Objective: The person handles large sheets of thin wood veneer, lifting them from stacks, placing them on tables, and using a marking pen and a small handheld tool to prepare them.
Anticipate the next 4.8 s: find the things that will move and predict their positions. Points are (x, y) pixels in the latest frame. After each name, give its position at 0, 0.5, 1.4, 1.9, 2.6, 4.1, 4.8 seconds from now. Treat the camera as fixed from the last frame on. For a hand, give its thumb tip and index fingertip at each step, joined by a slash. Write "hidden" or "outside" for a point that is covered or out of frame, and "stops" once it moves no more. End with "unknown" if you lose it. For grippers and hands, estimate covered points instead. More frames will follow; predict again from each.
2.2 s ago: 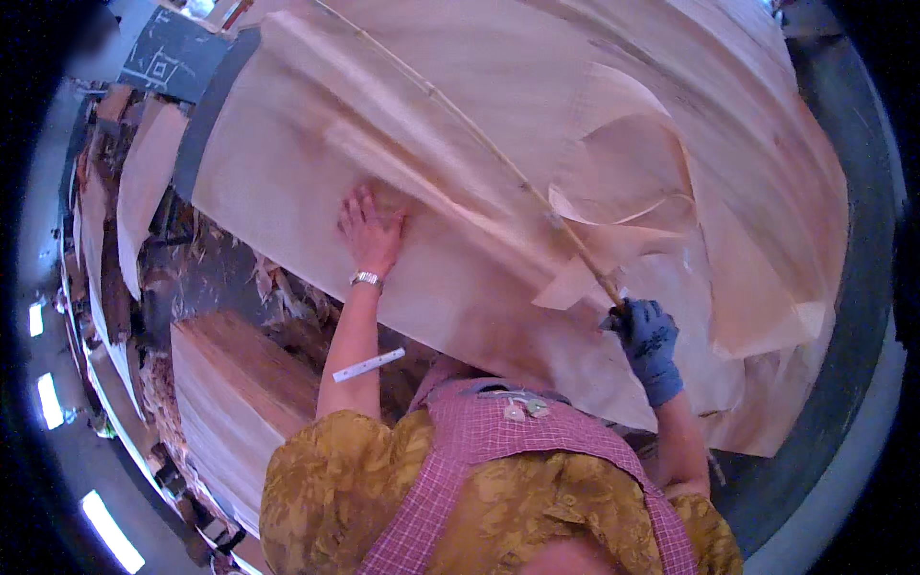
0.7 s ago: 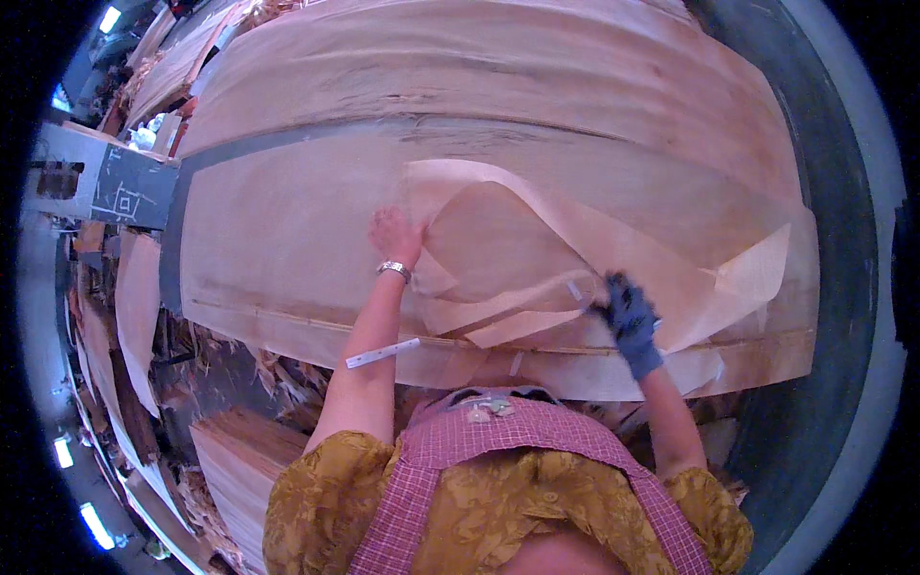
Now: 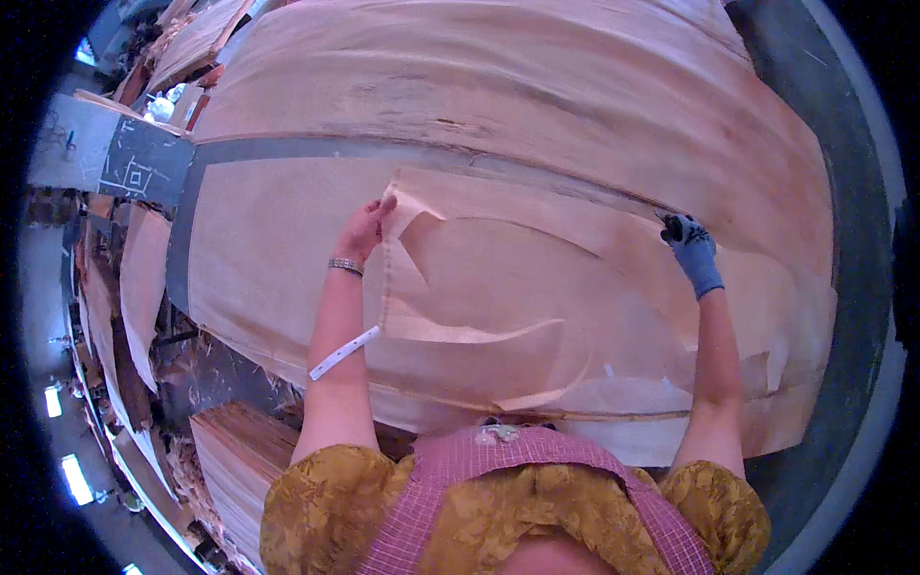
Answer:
curled veneer offcut: (561, 223) (547, 221) (532, 241) (505, 238) (506, 236) (551, 226) (551, 226)
small dark knife: (668, 223) (668, 230) (467, 189) (439, 172) (436, 175) (428, 191) (557, 220)
left hand: (393, 205)/(394, 204) (386, 205)/(380, 212) (427, 204)/(407, 185) (430, 209)/(407, 189) (418, 221)/(387, 198) (410, 208)/(402, 179) (470, 212)/(446, 179)
right hand: (665, 234)/(672, 224) (663, 237)/(672, 229) (480, 202)/(486, 197) (442, 187)/(453, 176) (434, 210)/(449, 178) (443, 201)/(444, 192) (575, 223)/(576, 221)

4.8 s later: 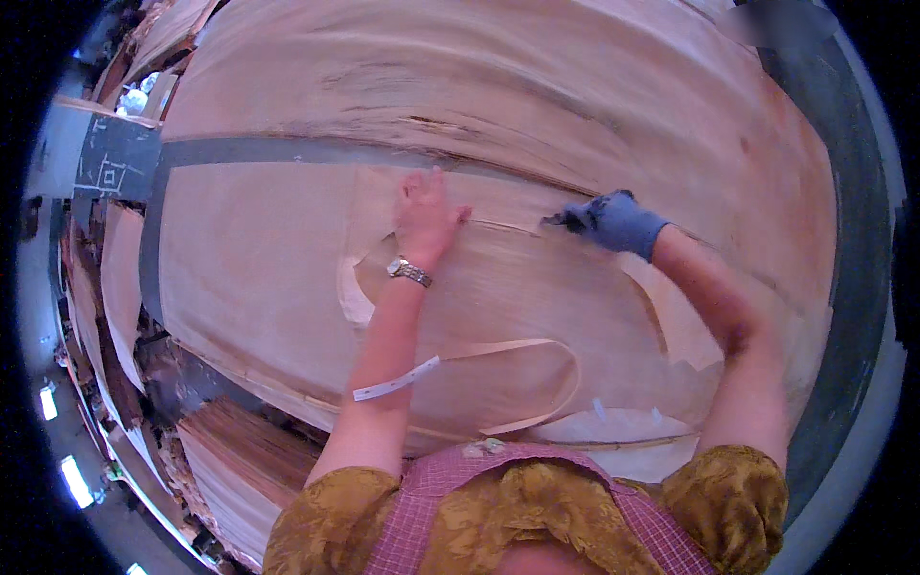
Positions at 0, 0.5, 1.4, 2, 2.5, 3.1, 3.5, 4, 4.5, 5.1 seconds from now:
curled veneer offcut: (561, 230) (561, 230) (605, 302) (587, 281) (590, 282) (598, 288) (604, 319) (581, 349) (550, 321) (548, 313)
small dark knife: (561, 220) (657, 220) (626, 362) (637, 235) (641, 244) (664, 281) (670, 326) (676, 328) (538, 222) (532, 253)
tapered veneer patch: (503, 201) (503, 201) (547, 223) (547, 205) (541, 209) (543, 220) (534, 204) (534, 204) (504, 203) (536, 207)
left hand: (464, 210)/(436, 171) (462, 211)/(436, 170) (469, 211)/(442, 171) (468, 213)/(440, 172) (467, 210)/(440, 170) (465, 209)/(439, 170) (471, 208)/(443, 170) (470, 215)/(441, 172) (425, 259)/(397, 216) (481, 214)/(481, 205)
right hand: (582, 223)/(582, 221) (669, 226)/(671, 221) (640, 361)/(645, 339) (626, 250)/(634, 249) (635, 251)/(646, 232) (648, 288)/(642, 284) (662, 342)/(679, 316) (659, 352)/(679, 306) (545, 233)/(547, 198) (510, 282)/(502, 268)

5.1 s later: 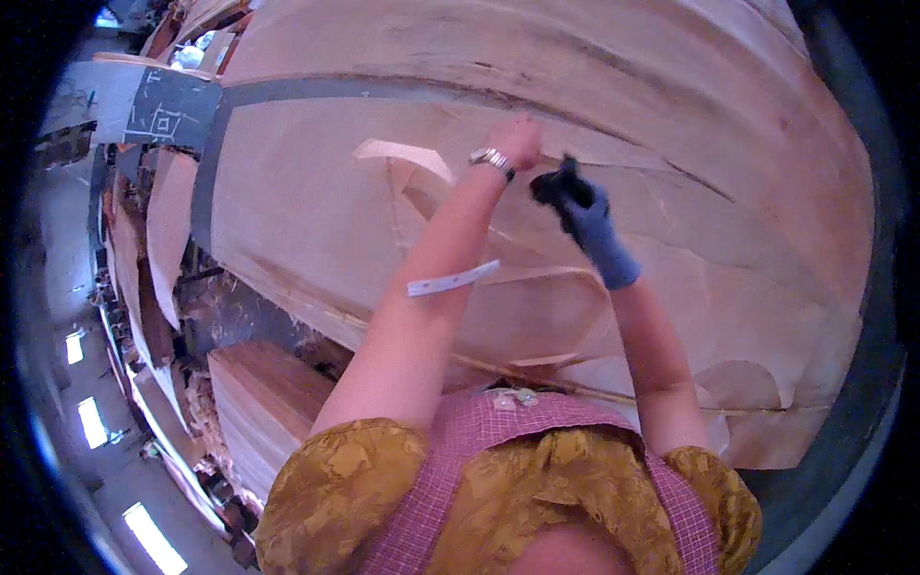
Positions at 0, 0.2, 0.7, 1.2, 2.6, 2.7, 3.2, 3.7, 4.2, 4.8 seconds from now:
curled veneer offcut: (553, 266) (553, 266) (553, 266) (553, 266) (553, 266) (553, 266) (553, 266) (574, 252) (595, 364) (500, 422)
small dark knife: (566, 172) (508, 227) (626, 247) (707, 168) (592, 149) (603, 130) (467, 91) (609, 252) (621, 416) (413, 409)
tapered veneer patch: (575, 144) (569, 146) (527, 116) stops
white tape strip: (453, 280) (450, 277) (567, 208) (662, 152) (645, 161) hidden hidden hidden hidden hidden
left hand: (524, 148)/(525, 143) (523, 149)/(524, 141) (533, 139)/(536, 110) (614, 169)/(624, 145) (551, 181)/(564, 159) (557, 179)/(567, 159) (541, 166)/(536, 145) (529, 149)/(527, 129) (406, 137)/(406, 112) (308, 199)/(312, 177)
right hand: (544, 197)/(538, 185) (489, 259)/(478, 244) (614, 260)/(614, 251) (688, 177)/(681, 178) (594, 162)/(604, 159) (593, 144)/(598, 145) (463, 108)/(484, 92) (604, 269)/(618, 237) (620, 430)/(633, 424) (408, 410)/(413, 408)

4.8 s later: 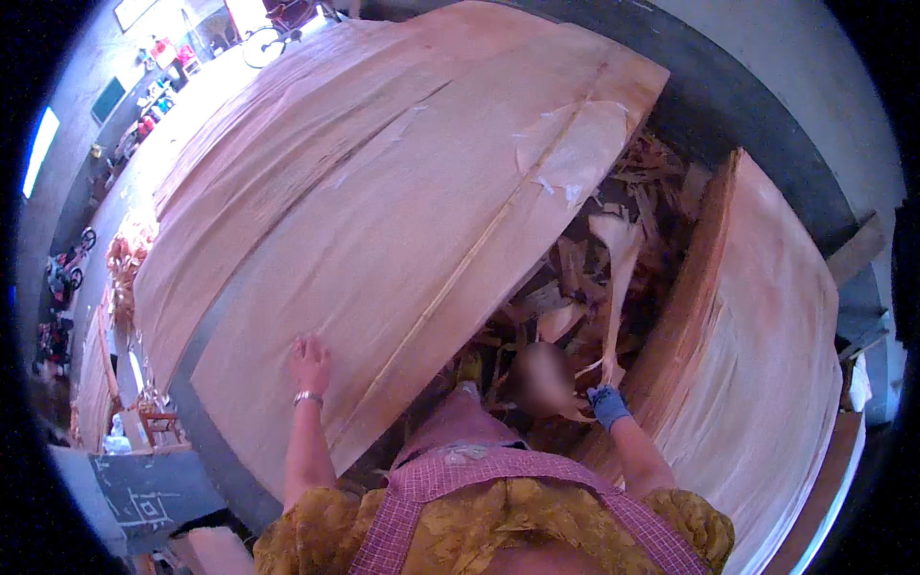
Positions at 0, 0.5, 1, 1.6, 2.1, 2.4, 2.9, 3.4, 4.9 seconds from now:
long thin bamboo stick: (448, 285) (448, 285) (404, 330) (307, 468) (249, 461) (280, 416) (304, 505) hidden outside
large patched veneer sheet: (410, 244) (410, 244) (410, 244) (410, 244) (408, 308) (408, 311) (391, 301) (418, 314) (653, 545)
curled veneer offcut: (615, 280) (531, 426) hidden hidden hidden hidden hidden hidden hidden
small dark knife: (592, 394) (483, 457) (332, 501) (319, 544) (303, 544) (294, 543) (280, 542) (299, 525) hidden
left hand: (326, 350)/(312, 336) (360, 425)/(355, 413) (341, 437)/(347, 425) (254, 445)/(247, 423) (236, 410)/(238, 403) (204, 448)/(208, 438) (221, 418)/(221, 421) (243, 434)/(241, 434) outside
right hand: (592, 400)/(591, 394) (469, 454)/(475, 451) (329, 496)/(329, 484) (312, 544)/(317, 541) (278, 535)/(284, 527) (282, 546)/(293, 542) (272, 539)/(286, 545) (288, 518)/(298, 512) unknown

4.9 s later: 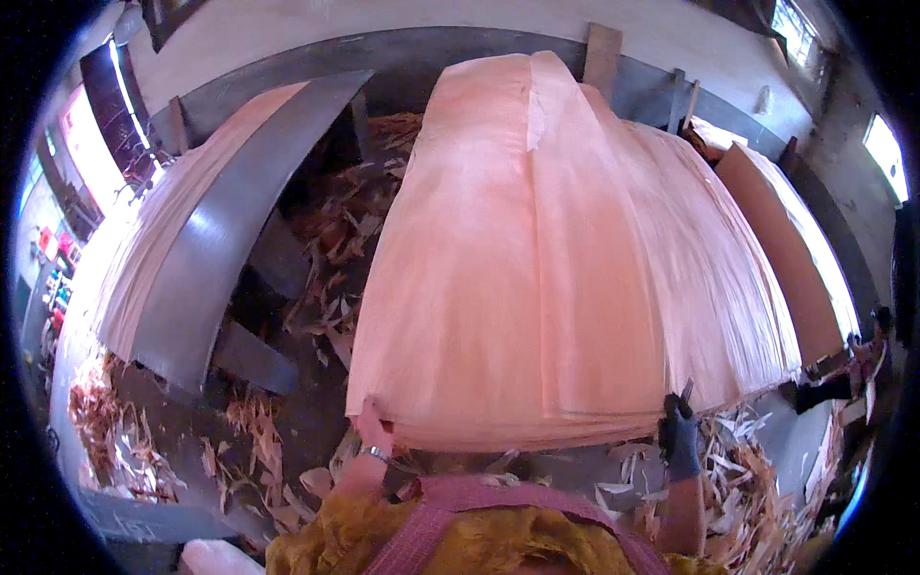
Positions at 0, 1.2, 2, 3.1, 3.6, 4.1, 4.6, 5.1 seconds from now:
long thin bamboo stick: (666, 345) (661, 338) hidden (670, 377) (654, 362) (673, 346) (715, 331) (651, 338)
large patched veneer sheet: (503, 252) (513, 260) (500, 314) (513, 336) (514, 277) (525, 260) (553, 265) (514, 245)
small dark knife: (684, 398) (671, 408) (685, 402) (669, 412) (660, 429) (678, 430) (717, 447) (626, 449)
left hand: (365, 394)/(377, 394) (414, 407)/(418, 404) (402, 416)/(402, 421) (390, 420)/(390, 431) (524, 418)/(515, 399) (528, 420)/(518, 400) (522, 418)/(509, 400) (520, 416)/(510, 395)
right hand: (672, 399)/(668, 402) (662, 402)/(667, 397) (672, 404)/(677, 392) (663, 410)/(671, 402) (654, 429)/(656, 431) (672, 426)/(671, 427) (718, 442)/(718, 443) (659, 439)/(655, 438)

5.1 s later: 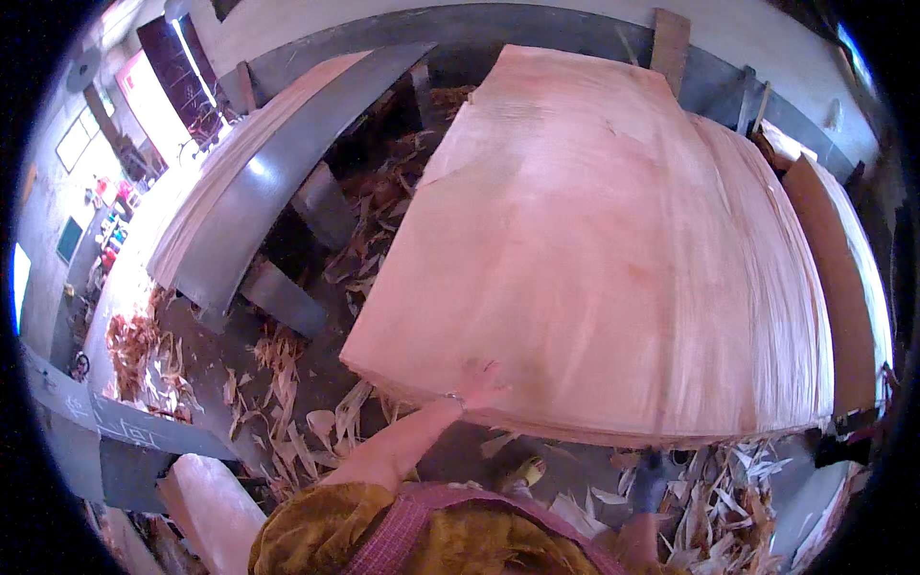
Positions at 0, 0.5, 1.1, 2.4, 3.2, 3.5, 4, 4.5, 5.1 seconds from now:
long thin bamboo stick: (668, 338) (420, 261) (255, 207) (181, 242) (166, 257) (162, 262) hidden hidden hidden
small dark knife: (610, 454) (434, 376) (271, 265) (190, 265) (162, 221) (160, 236) (153, 235) (163, 304) (218, 253)
large veneer sheet with a hole: (230, 158) (230, 158) (230, 158) (205, 234) (203, 213) (200, 210) (202, 211) (188, 232) (232, 202)
left hand: (507, 388)/(503, 365) (316, 402)/(316, 390) (226, 336)/(228, 331) (168, 273)/(169, 274) (156, 271)/(160, 270) (158, 267)/(159, 270) (142, 260)/(147, 265) (137, 291)/(144, 291) (170, 258)/(174, 258)
right hand: (651, 454)/(648, 452) (421, 372)/(420, 382) (264, 266)/(265, 271) (186, 271)/(195, 260) (158, 226)/(165, 217) (157, 237)/(164, 233) (151, 239)/(155, 240) (165, 296)/(171, 294) (209, 258)/(226, 252)

